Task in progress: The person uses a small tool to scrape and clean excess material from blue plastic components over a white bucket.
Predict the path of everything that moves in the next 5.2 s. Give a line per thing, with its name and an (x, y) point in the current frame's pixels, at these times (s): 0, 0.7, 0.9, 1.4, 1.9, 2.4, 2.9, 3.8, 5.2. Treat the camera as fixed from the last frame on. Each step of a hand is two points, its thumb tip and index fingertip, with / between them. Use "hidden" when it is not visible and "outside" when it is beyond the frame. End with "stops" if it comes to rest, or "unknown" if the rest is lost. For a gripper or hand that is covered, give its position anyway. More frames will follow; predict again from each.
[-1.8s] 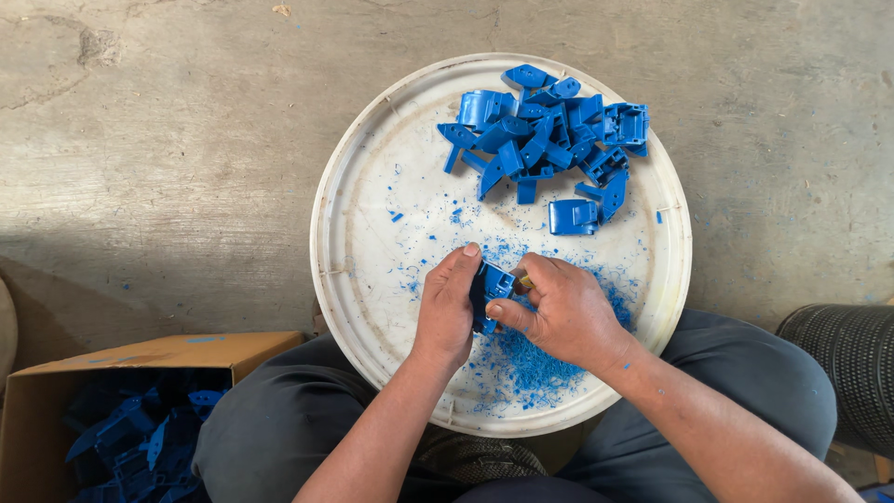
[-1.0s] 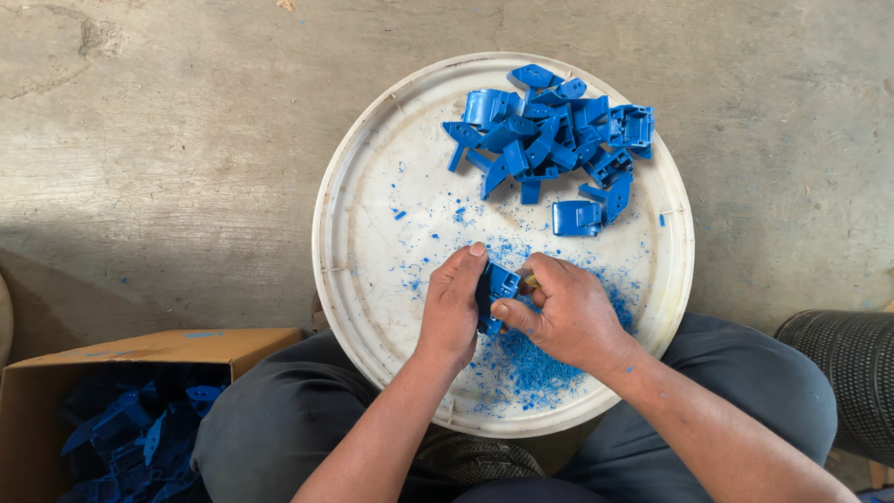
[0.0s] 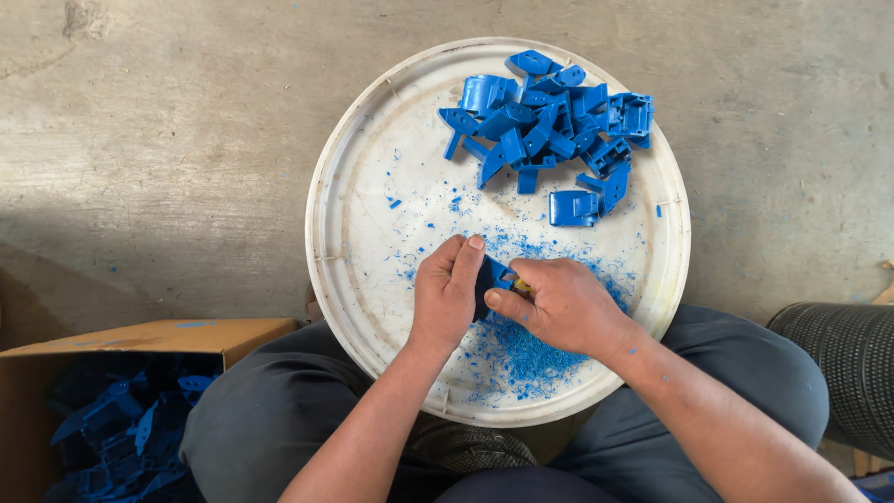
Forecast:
blue plastic housing: (492, 281) (490, 271) (493, 266) (490, 266) (479, 262) (482, 260) (479, 261) (487, 285) (489, 282)
yellow utility knife: (521, 285) (521, 265) (520, 267) (514, 285) (522, 276) (518, 278) (522, 277) (517, 275) (515, 282)
left hand: (475, 239)/(473, 278) (464, 235)/(467, 272) (468, 234)/(474, 270) (467, 235)/(469, 272) (476, 247)/(474, 249) (484, 259)/(477, 251) (483, 243)/(482, 247) (488, 243)/(488, 263) (488, 237)/(490, 262)
right hand: (488, 301)/(531, 298) (486, 297)/(526, 270) (488, 296)/(527, 272) (487, 298)/(528, 297) (485, 295)/(516, 283) (483, 294)/(523, 289) (486, 295)/(520, 284) (481, 336)/(521, 280) (478, 327)/(525, 288)

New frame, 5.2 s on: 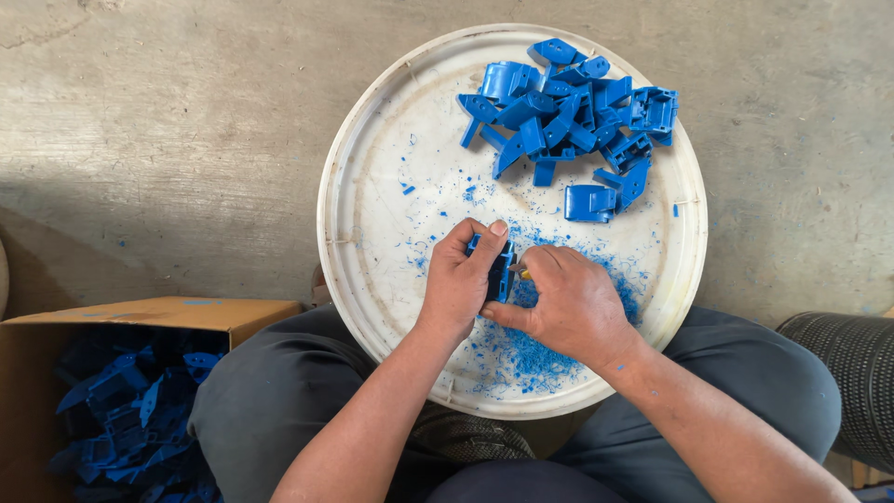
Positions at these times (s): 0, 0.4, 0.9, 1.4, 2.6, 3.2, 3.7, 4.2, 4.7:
blue plastic housing: (497, 271) (495, 266) (488, 261) (480, 253) (500, 278) (494, 265) (490, 255) stops
yellow utility knife: (524, 272) (521, 280) (518, 295) (522, 268) (527, 250) (514, 283) (533, 260) stops
left hand: (499, 225)/(499, 251) (494, 222)/(495, 246) (479, 216)/(481, 242) (449, 221)/(457, 233) (491, 227)/(493, 249) (486, 215)/(484, 236) (470, 203)/(472, 229) (475, 206)/(477, 232) (476, 207)/(478, 234)
right hand: (484, 317)/(534, 280) (480, 315)/(529, 283) (480, 310)/(526, 303) (484, 287)/(517, 283) (529, 246)/(540, 249) (517, 279)/(531, 282) (497, 292)/(520, 255) (496, 290)/(522, 265) (496, 290)/(521, 263)

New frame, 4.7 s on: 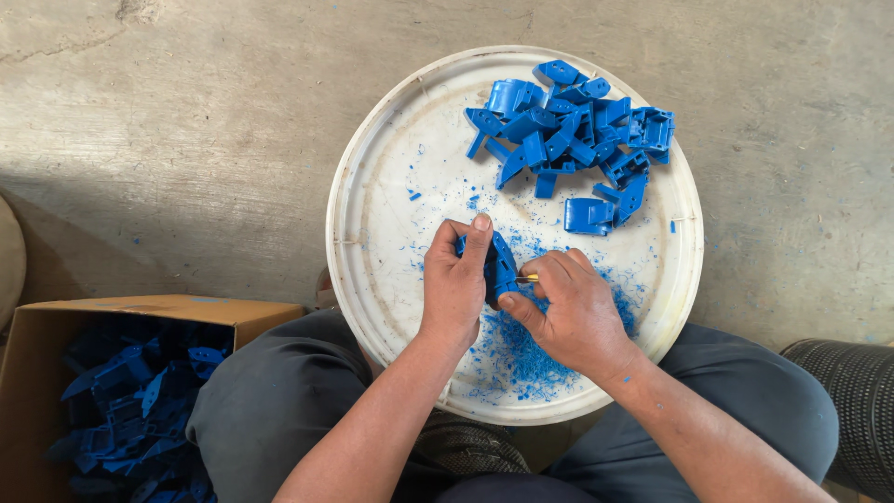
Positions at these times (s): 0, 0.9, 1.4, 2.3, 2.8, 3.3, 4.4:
yellow utility knife: (531, 278) (524, 282) (526, 277) (526, 278) (520, 280) (530, 285) (542, 294)
left hand: (481, 220)/(482, 246) (487, 219)/(486, 248) (472, 223)/(477, 251) (472, 222)/(477, 252) (477, 220)/(476, 252) (478, 223)/(477, 252) (496, 232)/(492, 260)
right hand: (498, 301)/(524, 276) (499, 301)/(527, 290) (491, 305)/(521, 275) (492, 304)/(521, 276) (493, 299)/(519, 277) (493, 316)/(521, 279) (516, 304)/(510, 285)

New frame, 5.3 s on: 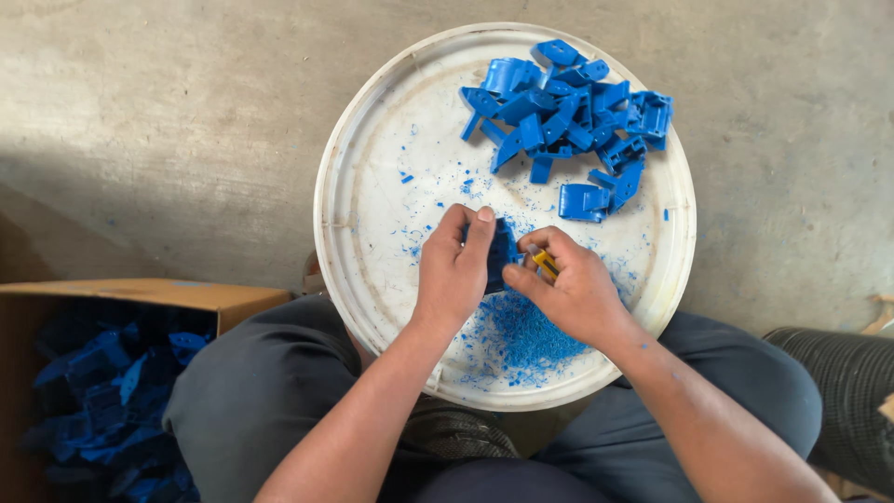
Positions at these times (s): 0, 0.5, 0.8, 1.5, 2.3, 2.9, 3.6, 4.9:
blue plastic housing: (500, 254) (491, 243) (482, 246) (502, 273) (501, 266) (497, 261) (519, 271) (504, 268)
yellow utility knife: (545, 263) (537, 288) (571, 288) (508, 295) (527, 276) (532, 279) (543, 270) (512, 295)
left hand: (486, 213)/(485, 235) (461, 212)/(474, 236) (463, 207)/(460, 214) (494, 242)/(492, 244) (487, 236)/(484, 243) (484, 231)/(482, 237) (508, 240)/(508, 224) (493, 238)/(486, 241)
right hand: (513, 270)/(525, 253) (514, 272)/(505, 248) (565, 271)/(533, 248) (518, 313)/(494, 315) (532, 307)/(520, 283) (541, 304)/(529, 282) (549, 292)/(536, 296) (522, 316)/(512, 305)

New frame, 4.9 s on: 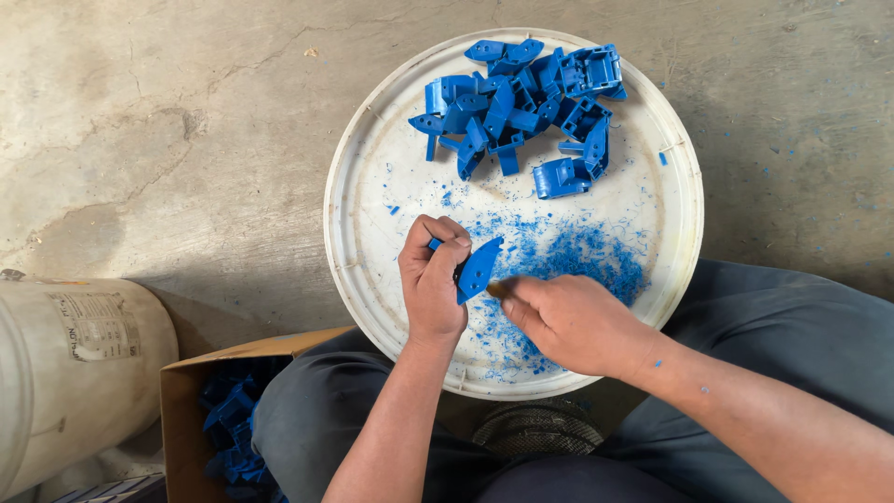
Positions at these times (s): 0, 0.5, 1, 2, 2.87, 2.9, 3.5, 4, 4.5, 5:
blue plastic housing: (475, 268) (470, 264) (466, 262) (500, 261) (481, 283) stops
yellow utility knife: (497, 291) (497, 283) (507, 281) (542, 266) (520, 293) (520, 293) (518, 293) (515, 282) (519, 270) (523, 280)
left hand: (460, 245)/(451, 248) (453, 240)/(449, 247) (448, 240)/(445, 249) (487, 250)/(489, 238) (509, 327)/(504, 270) (509, 326)/(505, 269) (522, 312)/(509, 268) (522, 300)/(502, 263) (531, 290)/(498, 256) (521, 308)/(499, 257)
right hand: (505, 308)/(505, 300) (510, 308)/(505, 290) (514, 306)/(511, 279) (523, 267)/(529, 283) (523, 305)/(524, 287) (523, 305)/(525, 287) (535, 302)/(527, 280) (534, 296)/(523, 271) (534, 286)/(523, 263) (526, 294)/(524, 274)

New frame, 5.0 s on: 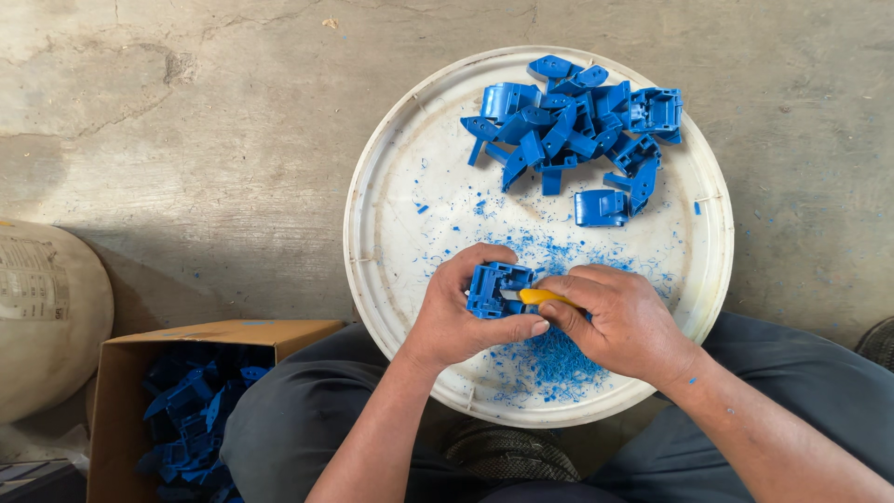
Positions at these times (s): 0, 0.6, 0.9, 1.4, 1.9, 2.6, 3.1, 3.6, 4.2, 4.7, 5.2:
left hand: (539, 328)/(518, 269) (539, 327)/(520, 269) (539, 325)/(520, 270) (547, 320)/(522, 272) (523, 305)/(510, 263) (518, 310)/(519, 270) (528, 306)/(509, 267) (518, 305)/(510, 269) stops
right hand: (541, 312)/(539, 290) (542, 310)/(540, 291) (541, 310)/(538, 290) (547, 310)/(539, 289) (546, 295)/(542, 287) (540, 295)/(546, 296) (538, 299)/(529, 265) (539, 290)/(539, 285) stops

